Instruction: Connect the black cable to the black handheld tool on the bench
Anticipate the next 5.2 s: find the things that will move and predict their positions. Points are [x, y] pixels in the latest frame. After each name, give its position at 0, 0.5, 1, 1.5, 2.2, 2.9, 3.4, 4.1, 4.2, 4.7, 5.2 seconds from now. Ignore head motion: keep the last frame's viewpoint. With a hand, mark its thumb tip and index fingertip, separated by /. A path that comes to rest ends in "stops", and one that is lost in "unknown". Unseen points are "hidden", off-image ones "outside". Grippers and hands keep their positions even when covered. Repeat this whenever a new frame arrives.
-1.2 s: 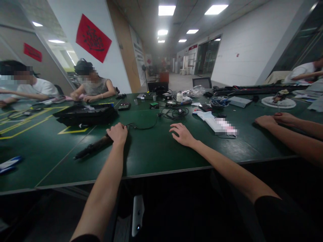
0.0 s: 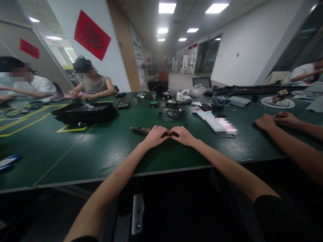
black handheld electric screwdriver: [148, 132] [145, 130] [140, 129] [140, 129] [147, 132] stops
left hand: [170, 136]/[169, 135] [166, 132]/[166, 130] [160, 131]/[162, 128] [160, 132]/[161, 130] [168, 135]/[168, 133] stops

